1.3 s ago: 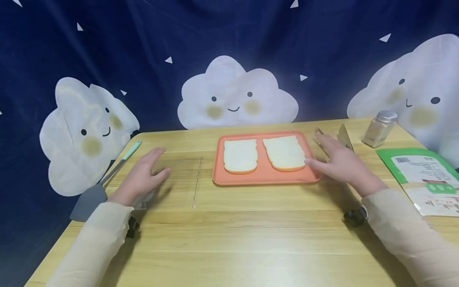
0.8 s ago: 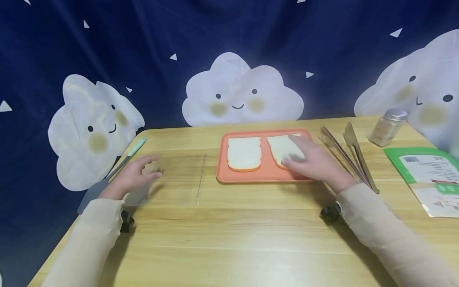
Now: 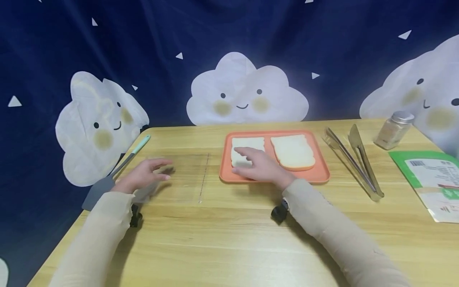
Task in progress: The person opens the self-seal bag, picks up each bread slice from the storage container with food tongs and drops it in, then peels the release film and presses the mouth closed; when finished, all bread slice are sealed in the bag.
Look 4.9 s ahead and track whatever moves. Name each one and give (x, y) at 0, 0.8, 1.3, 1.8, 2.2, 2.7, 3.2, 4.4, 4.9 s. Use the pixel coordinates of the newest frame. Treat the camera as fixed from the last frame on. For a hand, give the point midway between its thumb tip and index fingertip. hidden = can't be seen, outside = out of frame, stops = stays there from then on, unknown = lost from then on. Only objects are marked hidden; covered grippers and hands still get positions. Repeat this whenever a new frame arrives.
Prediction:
left hand: (168, 170) (177, 172) (182, 174) (184, 177) (184, 178) (184, 178) (181, 179) (175, 178) (172, 172)
right hand: (232, 159) (205, 169) (197, 171) (196, 175) (198, 182) (199, 181) (197, 181) (202, 181) (201, 184)

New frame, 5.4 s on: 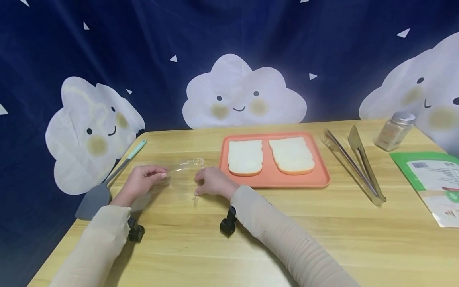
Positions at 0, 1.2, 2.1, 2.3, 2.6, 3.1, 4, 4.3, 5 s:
right hand: (197, 191) (194, 195) (193, 187) (195, 179) (205, 168) (267, 146) (359, 156) (358, 162) (362, 160)

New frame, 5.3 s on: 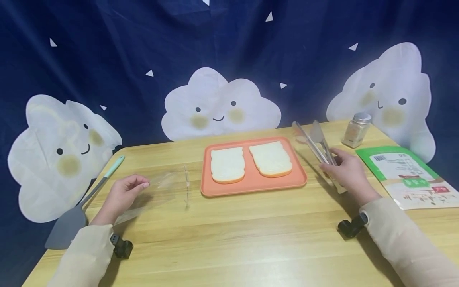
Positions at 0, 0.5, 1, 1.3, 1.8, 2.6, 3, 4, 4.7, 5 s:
metal food tongs: (322, 155) (297, 160) (278, 165) (270, 169) (265, 170) (263, 171) (264, 170) (271, 165) (254, 156) (245, 160)
white bread slice: (228, 164) (228, 164) (228, 164) (228, 164) (228, 164) (228, 164) (227, 165) (232, 161) (221, 159) (216, 160)
right hand: (325, 156) (300, 163) (282, 169) (273, 173) (268, 172) (266, 173) (266, 174) (272, 168) (256, 163) (249, 168)

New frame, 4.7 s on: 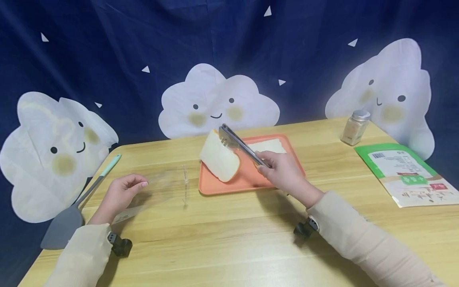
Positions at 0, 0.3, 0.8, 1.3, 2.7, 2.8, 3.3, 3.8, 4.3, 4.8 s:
metal food tongs: (252, 155) (244, 158) (237, 163) (251, 163) (255, 166) (255, 166) (258, 165) (270, 157) (272, 146) (260, 152)
white bread slice: (219, 157) (215, 158) (209, 162) (217, 163) (215, 165) (215, 165) (215, 163) (229, 155) (236, 147) (226, 152)
right hand: (255, 161) (247, 166) (242, 171) (250, 167) (256, 169) (257, 169) (260, 167) (272, 158) (275, 149) (262, 156)

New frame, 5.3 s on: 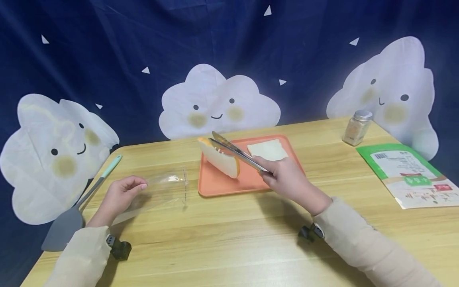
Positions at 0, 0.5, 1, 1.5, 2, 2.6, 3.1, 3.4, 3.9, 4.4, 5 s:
metal food tongs: (250, 160) (245, 165) (247, 167) (246, 168) (245, 169) (249, 169) (251, 168) (251, 178) (242, 189) (238, 192) (237, 195)
white bread slice: (219, 158) (218, 160) (218, 160) (220, 158) (222, 156) (224, 155) (223, 154) (217, 166) (207, 180) (204, 185) (200, 190)
left hand: (143, 186) (144, 185) (144, 186) (144, 186) (144, 186) (145, 186) (142, 184) (144, 183) (149, 180) (153, 179) (155, 179)
right hand: (257, 166) (252, 170) (253, 171) (250, 173) (251, 177) (254, 176) (257, 177) (257, 185) (247, 195) (243, 198) (243, 199)

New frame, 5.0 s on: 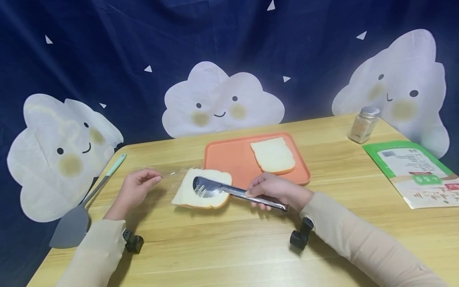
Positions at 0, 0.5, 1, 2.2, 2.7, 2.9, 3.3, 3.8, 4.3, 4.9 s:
metal food tongs: (240, 194) (236, 192) (231, 192) (221, 193) (216, 197) (214, 194) (212, 194) (208, 192) (208, 195) (204, 193)
white bread slice: (203, 189) (200, 188) (195, 187) (186, 190) (181, 195) (179, 192) (176, 190) (174, 187) (174, 191) (173, 186)
right hand: (246, 198) (242, 197) (237, 199) (226, 199) (222, 200) (220, 199) (218, 199) (214, 198) (211, 201) (208, 199)

